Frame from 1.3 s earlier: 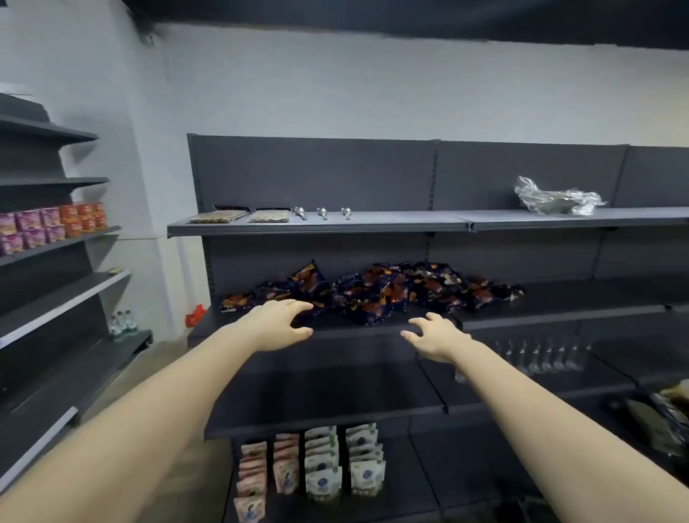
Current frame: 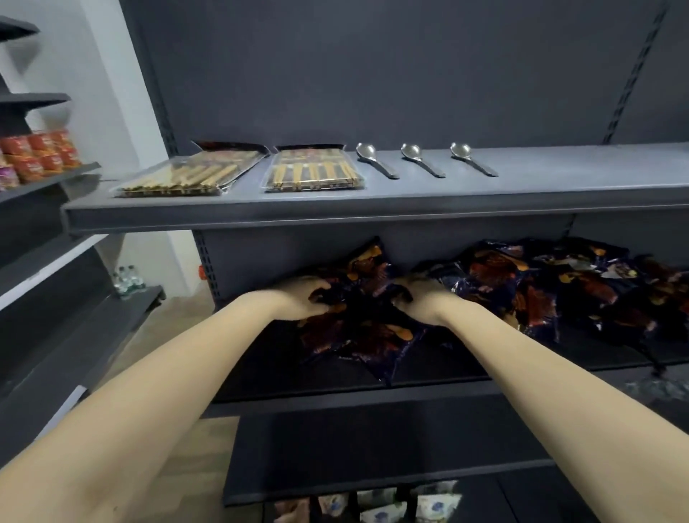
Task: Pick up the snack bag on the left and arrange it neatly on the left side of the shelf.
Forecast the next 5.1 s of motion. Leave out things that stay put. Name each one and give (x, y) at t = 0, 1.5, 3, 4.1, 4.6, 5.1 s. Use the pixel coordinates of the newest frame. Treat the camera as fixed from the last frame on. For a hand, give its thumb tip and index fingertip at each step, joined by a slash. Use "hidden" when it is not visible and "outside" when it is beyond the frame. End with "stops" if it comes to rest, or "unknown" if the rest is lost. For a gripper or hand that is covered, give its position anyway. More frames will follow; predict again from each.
dark blue snack bag: (328, 329) (329, 327) (226, 334) (171, 299) (193, 306) (220, 288)
dark blue snack bag: (254, 313) (254, 313) hidden (248, 316) (282, 321) (302, 318)
left hand: (335, 303)/(332, 281) (323, 337)/(299, 316) (244, 309)/(258, 291) (180, 314)/(184, 305) (203, 324)/(201, 310) (231, 305)/(215, 291)
right hand: (391, 297)/(389, 276) (335, 351)/(321, 327) (240, 339)/(243, 312) (233, 308)/(231, 292) (269, 340)/(257, 315) (276, 340)/(276, 315)

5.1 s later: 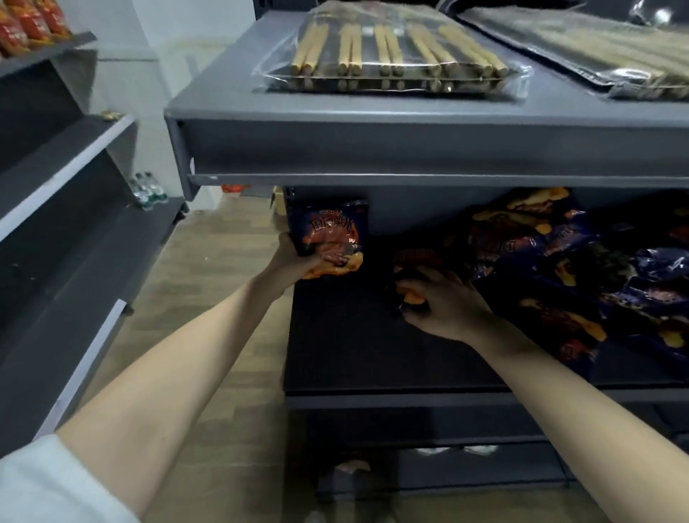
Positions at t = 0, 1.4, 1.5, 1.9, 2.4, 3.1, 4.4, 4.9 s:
dark blue snack bag: (329, 239) (334, 216) stops
dark blue snack bag: (418, 278) (424, 280) (425, 280) (431, 277) (427, 273) (363, 270) (327, 257) (329, 254)
left hand: (329, 257)/(301, 233) (415, 253)/(385, 242) (415, 252)/(384, 247) (428, 253)/(394, 248) (423, 276)/(384, 244) (359, 291)/(337, 244) (335, 345)/(334, 318) (346, 345)/(352, 318)
right hand: (401, 312)/(394, 276) (444, 321)/(442, 285) (443, 323)/(444, 287) (446, 324)/(449, 287) (451, 320)/(450, 296) (381, 290)/(380, 272) (347, 271)/(367, 257) (365, 271)/(386, 252)

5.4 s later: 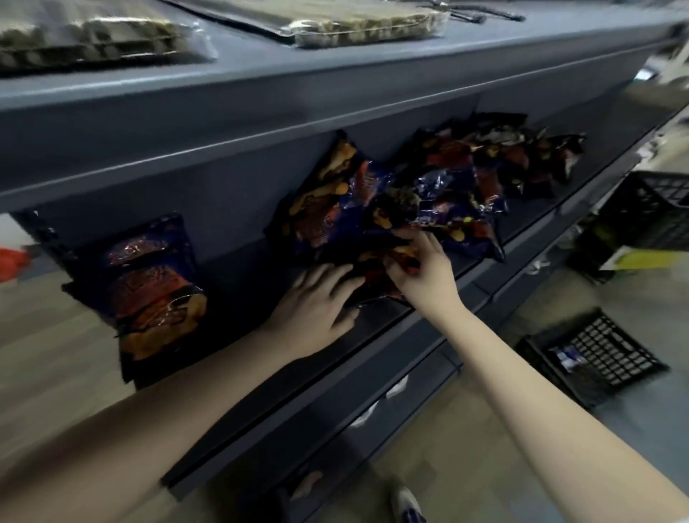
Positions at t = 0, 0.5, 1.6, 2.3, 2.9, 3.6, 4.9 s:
dark blue snack bag: (441, 183) (441, 183) (438, 144) (376, 252) (317, 314) (205, 345) (176, 345)
left hand: (354, 310)/(355, 281) (444, 234)/(439, 202) (411, 144)/(408, 134) (324, 244)/(322, 229) (206, 275)/(203, 267) (171, 368)/(177, 353) (201, 378)/(135, 332)
right hand: (387, 262)/(391, 233) (466, 239)/(463, 215) (478, 216)/(467, 197) (394, 218)/(361, 193) (303, 277)/(282, 254) (252, 349)/(242, 316) (214, 362)/(217, 304)

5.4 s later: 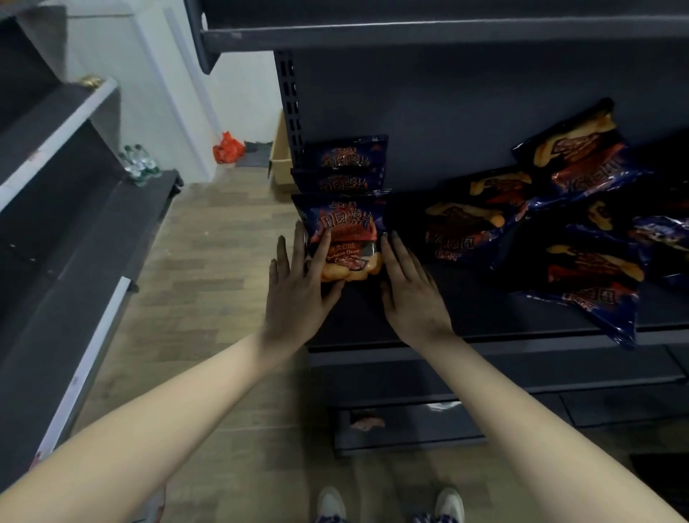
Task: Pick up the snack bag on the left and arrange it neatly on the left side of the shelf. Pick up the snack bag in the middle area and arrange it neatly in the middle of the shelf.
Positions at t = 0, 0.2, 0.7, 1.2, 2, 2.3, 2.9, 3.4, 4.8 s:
dark blue snack bag: (661, 230) (661, 230) (661, 230) (661, 230) (661, 230) (660, 222) outside (577, 229) (376, 338)
left hand: (343, 281)/(324, 231) (344, 281)/(327, 233) (346, 284)/(320, 229) (461, 261)/(444, 198) outside (678, 243)/outside outside (611, 234)/(605, 211) (392, 335)/(374, 304)
right hand: (383, 282)/(387, 234) (385, 284)/(384, 237) (386, 285)/(387, 235) (484, 263)/(490, 211) outside outside outside (642, 257)/(614, 225) (403, 345)/(386, 294)

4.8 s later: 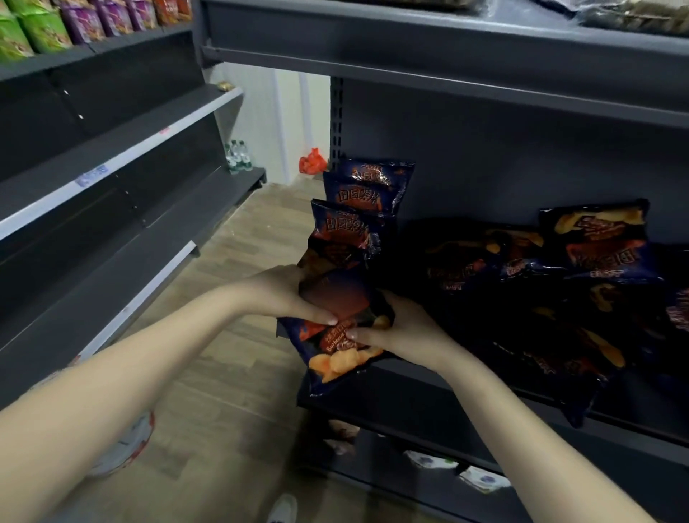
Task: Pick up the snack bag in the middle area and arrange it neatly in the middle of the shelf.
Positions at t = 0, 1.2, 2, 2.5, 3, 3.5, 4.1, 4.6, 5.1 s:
dark blue snack bag: (336, 329) (338, 270) (321, 267) stops
left hand: (339, 321)/(337, 294) (330, 297)/(310, 236) (383, 278)/(380, 216) (490, 300)/(484, 235) (521, 306)/(537, 262) (543, 307)/(552, 263) (615, 325)/(600, 273) outside outside
right hand: (345, 333)/(350, 289) (335, 286)/(384, 256) (414, 288)/(455, 258) (523, 349)/(567, 316) (555, 344)/(591, 312) (584, 342)/(615, 309) (627, 318)/(646, 292) outside outside

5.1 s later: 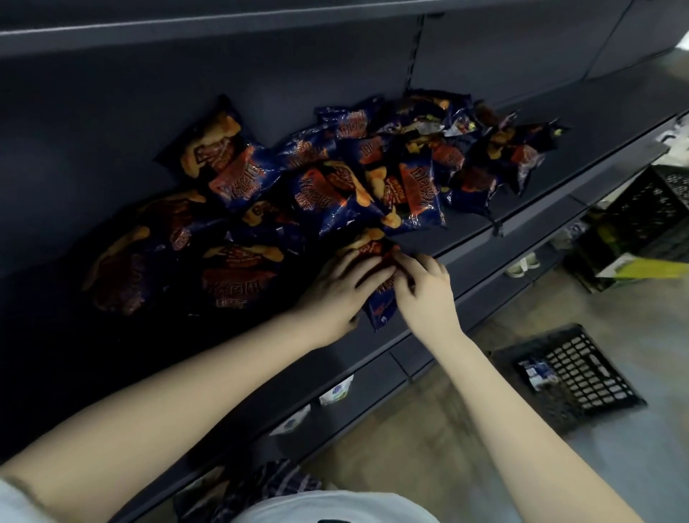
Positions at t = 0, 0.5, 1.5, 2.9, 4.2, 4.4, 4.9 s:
dark blue snack bag: (375, 275) (384, 236) outside outside outside stops
dark blue snack bag: (121, 272) (121, 272) (121, 272) (121, 272) (140, 274) (145, 258) (113, 291)
left hand: (357, 309)/(390, 259) (362, 236)/(367, 188) outside (85, 341)/(69, 315) (58, 282)/(42, 257) (23, 273)/(21, 255) (84, 321)/(56, 265)
right hand: (403, 271)/(392, 256) (455, 192)/(437, 236) outside (9, 255)/(28, 236) (128, 251)/(177, 216) (148, 251)/(168, 200) (142, 243)/(153, 195)

